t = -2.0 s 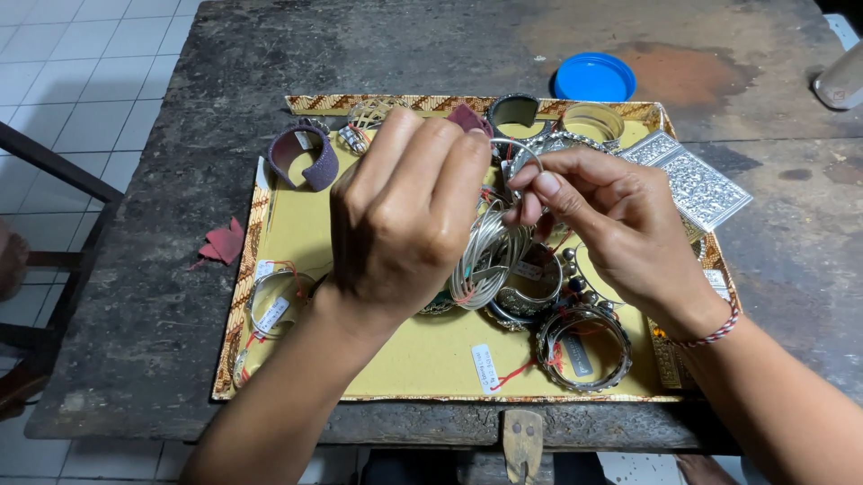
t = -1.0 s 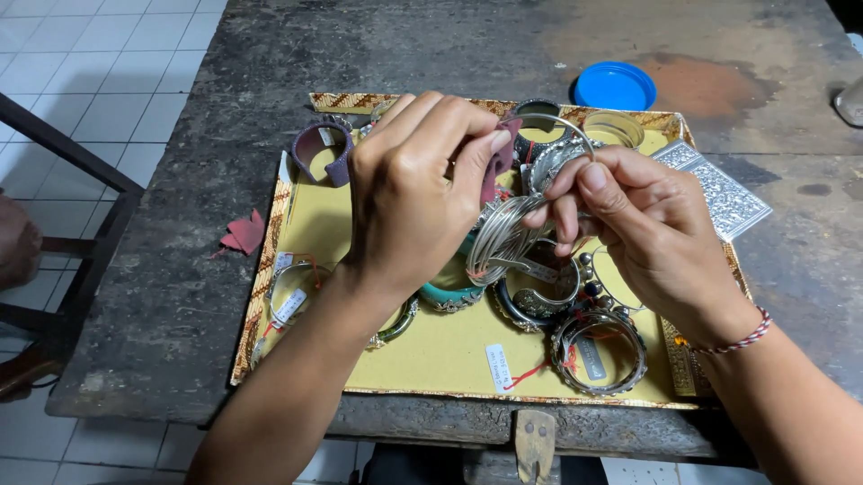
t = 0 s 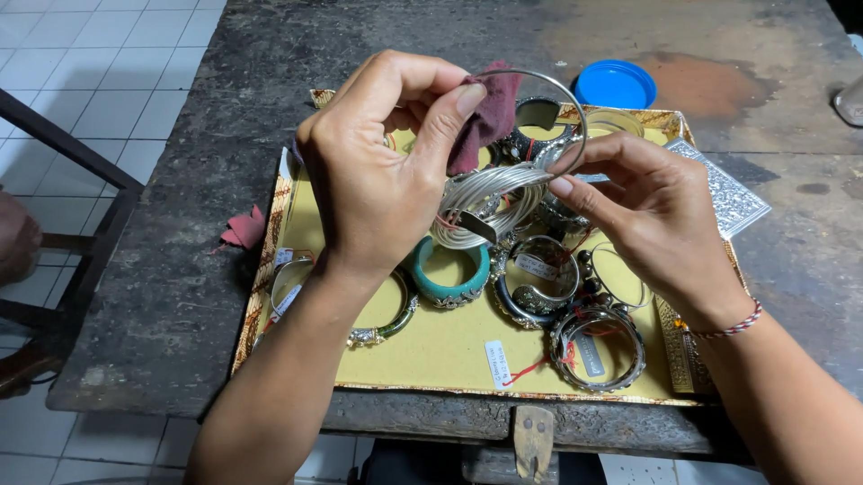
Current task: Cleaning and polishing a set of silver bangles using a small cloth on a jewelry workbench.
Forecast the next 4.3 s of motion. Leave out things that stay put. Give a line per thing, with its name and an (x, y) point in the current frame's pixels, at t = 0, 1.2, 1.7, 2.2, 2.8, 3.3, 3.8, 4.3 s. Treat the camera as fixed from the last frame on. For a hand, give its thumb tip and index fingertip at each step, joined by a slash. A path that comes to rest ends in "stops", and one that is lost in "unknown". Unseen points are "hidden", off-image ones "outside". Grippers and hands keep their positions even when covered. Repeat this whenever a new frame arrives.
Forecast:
set of thin silver bangles: (506, 182) (567, 198) (571, 210) (572, 215) (580, 194) (554, 216) (535, 228) (543, 194)
small maroon polishing cloth: (488, 116) (423, 55) (572, 137) (563, 176) (539, 152) (531, 164) (554, 168) (507, 130)
left hand: (470, 80)/(462, 91) (377, 35)/(381, 27) (561, 177)/(567, 152) (553, 165)/(562, 155) (528, 132)/(527, 125) (531, 143)/(536, 135) (541, 148)/(543, 148) (496, 101)/(499, 95)
right hand: (554, 189)/(557, 172) (643, 149)/(660, 129) (649, 138)/(670, 124) (619, 165)/(638, 146) (661, 122)/(631, 130) (626, 154)/(597, 166) (584, 175)/(551, 184) (608, 160)/(573, 158)

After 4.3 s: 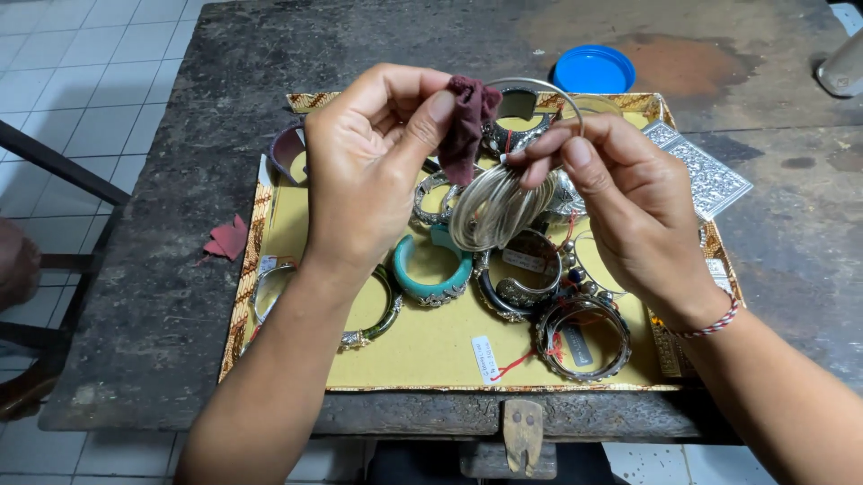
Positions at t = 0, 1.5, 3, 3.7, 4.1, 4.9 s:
set of thin silver bangles: (510, 186) (519, 221) (532, 274) (526, 242) (519, 234) (505, 233)
small maroon polishing cloth: (467, 124) (503, 154) (520, 146) (497, 155) (504, 171) (493, 154)
left hand: (452, 95)/(456, 89) (494, 131)/(490, 131) (537, 163)/(517, 156) (497, 145)/(484, 143) (505, 167)/(495, 167) (466, 148)/(482, 148)
right hand: (570, 148)/(537, 148) (589, 152)/(547, 143) (542, 190)/(521, 227) (576, 173)/(542, 202) (581, 190)/(537, 209) (564, 174)/(526, 209)

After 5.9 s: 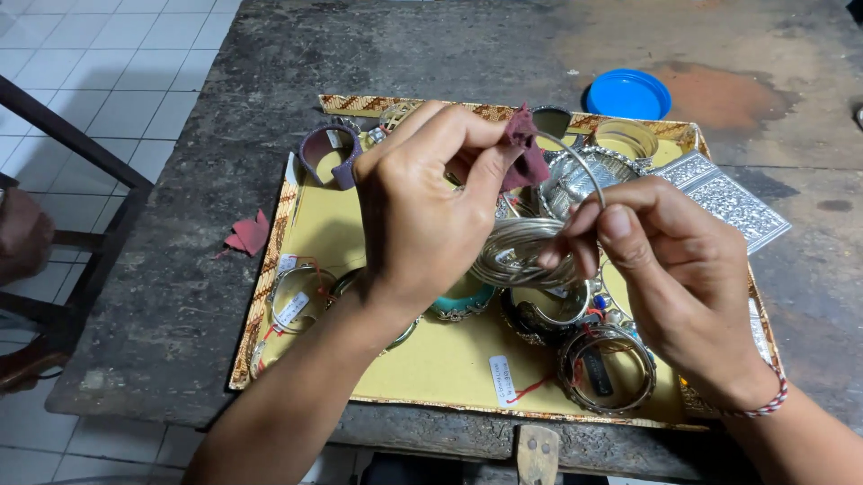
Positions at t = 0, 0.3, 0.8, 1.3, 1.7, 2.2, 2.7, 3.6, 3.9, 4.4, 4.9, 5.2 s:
set of thin silver bangles: (531, 236) (545, 280) (533, 235) (544, 247) (565, 286) (550, 259) (546, 213) (525, 222) (534, 221) (551, 239) (549, 247) (546, 235)
small maroon polishing cloth: (523, 148) (577, 160) (543, 164) (532, 159) (571, 165) (546, 177) (527, 156) (533, 125) (543, 161) (552, 141) (557, 147) (542, 183)
left hand: (506, 134)/(503, 152) (559, 175)/(567, 161) (536, 149)/(514, 161) (524, 145)/(516, 162) (572, 172)/(552, 194) (531, 169)/(534, 173) (526, 136)/(514, 157) (506, 115)/(504, 130) (544, 158)/(518, 160) (548, 140)/(541, 142) (534, 144)/(533, 160) (549, 176)/(526, 182)
right hand: (608, 220)/(574, 226) (576, 256)/(546, 269) (615, 250)/(575, 215) (602, 229)/(574, 224) (609, 207)/(580, 206) (628, 198)/(589, 202) (628, 198)/(595, 198) (595, 228)/(558, 224) (609, 229)/(582, 232) (625, 195)/(594, 213) (622, 189)/(598, 205) (638, 180)/(609, 207)

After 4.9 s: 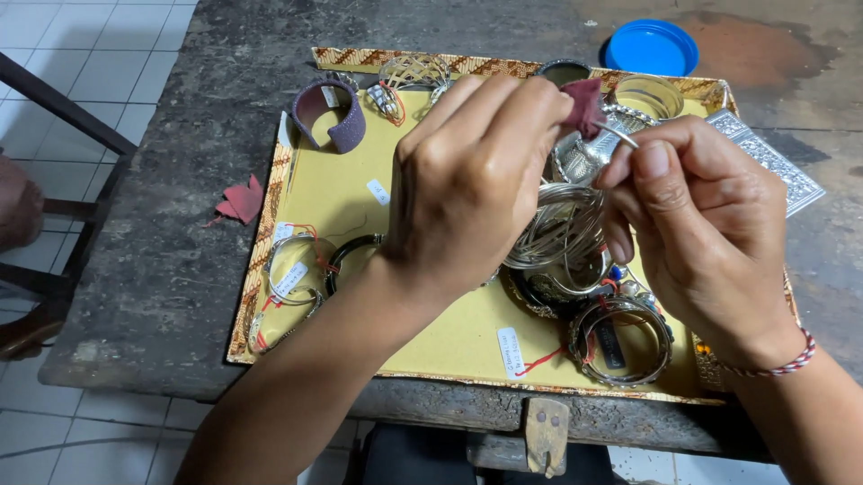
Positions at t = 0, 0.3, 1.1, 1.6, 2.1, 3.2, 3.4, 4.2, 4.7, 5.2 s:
set of thin silver bangles: (564, 222) (562, 208) (551, 195) (558, 230) (550, 198) (567, 227) (546, 181) (574, 247) (544, 191) (586, 259)
small maroon polishing cloth: (581, 106) (558, 151) (545, 94) (583, 93) (540, 89) (593, 90) (526, 84) (598, 104) (539, 89) (600, 106)
left hand: (553, 104)/(553, 123) (566, 142)/(540, 149) (534, 76)/(517, 99) (581, 85)/(562, 103) (512, 72)/(504, 97) (585, 111)/(569, 112) (514, 59)/(494, 84) (602, 112)/(569, 165) (512, 73)/(500, 95) (624, 129)/(587, 179)
right hand: (650, 157)/(620, 175) (673, 146)/(633, 178) (686, 162)/(639, 177) (633, 175)/(603, 200) (668, 154)/(610, 177) (645, 160)/(585, 187) (650, 164)/(594, 168) (603, 177)/(585, 208) (619, 173)/(588, 175) (600, 198)/(576, 210)

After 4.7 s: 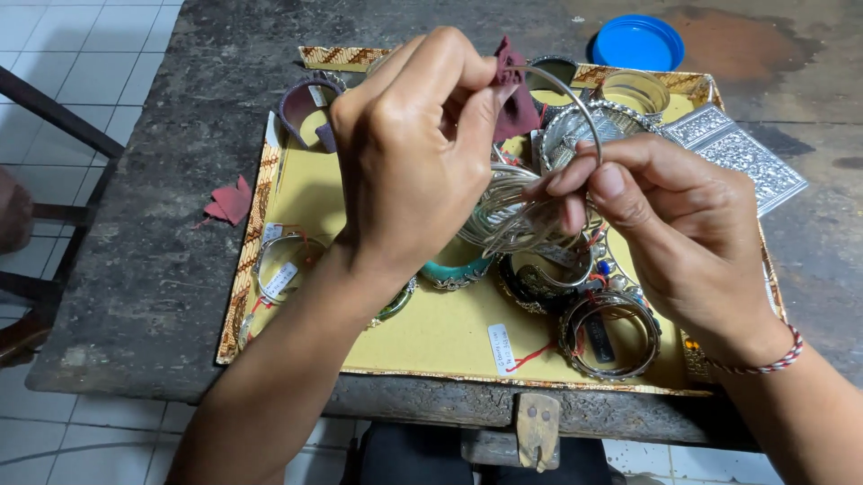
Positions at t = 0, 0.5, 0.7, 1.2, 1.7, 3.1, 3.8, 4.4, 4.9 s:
set of thin silver bangles: (523, 195) (566, 263) (543, 251) (527, 212) (531, 210) (520, 206) (538, 231) (523, 213) (529, 194)
small maroon polishing cloth: (512, 94) (569, 112) (572, 105) (530, 90) (532, 84) (516, 94) (569, 113) (541, 83) (522, 80)
left hand: (486, 78)/(473, 100) (592, 137)/(560, 186) (553, 111)/(554, 127) (503, 75)/(508, 105) (495, 75)/(511, 97) (480, 86)/(488, 107) (565, 108)/(554, 119) (537, 77)/(525, 101) (498, 75)/(493, 93)
right hand: (596, 177)/(567, 179) (578, 202)/(556, 215) (607, 180)/(562, 211) (590, 186)/(551, 199) (615, 165)/(563, 186) (582, 182)/(555, 197) (598, 163)/(561, 195) (587, 164)/(546, 167) (620, 155)/(584, 167)

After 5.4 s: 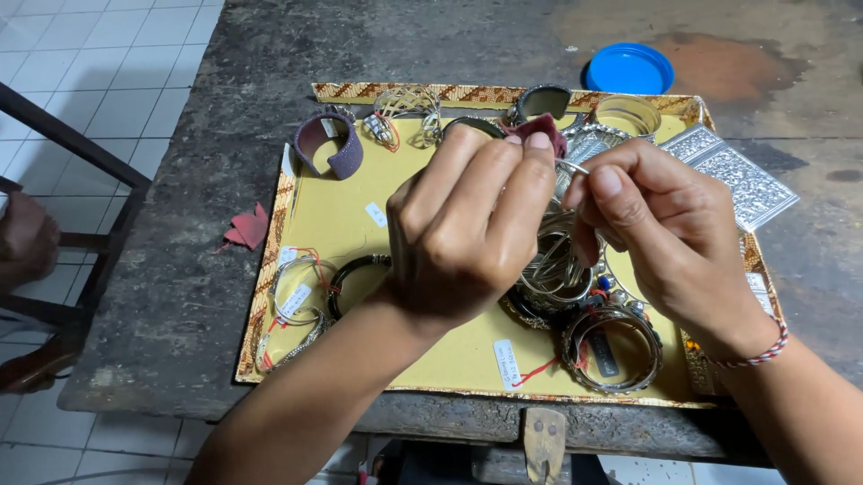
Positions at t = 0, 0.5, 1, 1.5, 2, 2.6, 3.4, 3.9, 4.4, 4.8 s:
set of thin silver bangles: (550, 249) (534, 228) (535, 222) (558, 250) (518, 217) (534, 258) (532, 245) (521, 238) (522, 239) (538, 265)
small maroon polishing cloth: (541, 135) (513, 117) (512, 111) (548, 138) (499, 122) (554, 143) (539, 136) (515, 129) (517, 129) (534, 145)
left hand: (538, 133)/(535, 154) (488, 112)/(494, 139) (511, 103)/(500, 153) (557, 136)/(539, 199) (477, 109)/(479, 131) (543, 135)/(545, 155) (534, 125)/(529, 154) (511, 118)/(498, 160) (515, 117)/(493, 176) (534, 136)/(521, 205)
right hand: (604, 181)/(572, 202) (607, 175)/(565, 198) (601, 168)/(571, 180) (579, 192)/(558, 204) (589, 193)/(553, 205) (576, 198)/(560, 231) (566, 204)/(536, 210) (577, 204)/(545, 214) (585, 199)/(554, 209) (566, 213)/(552, 238)

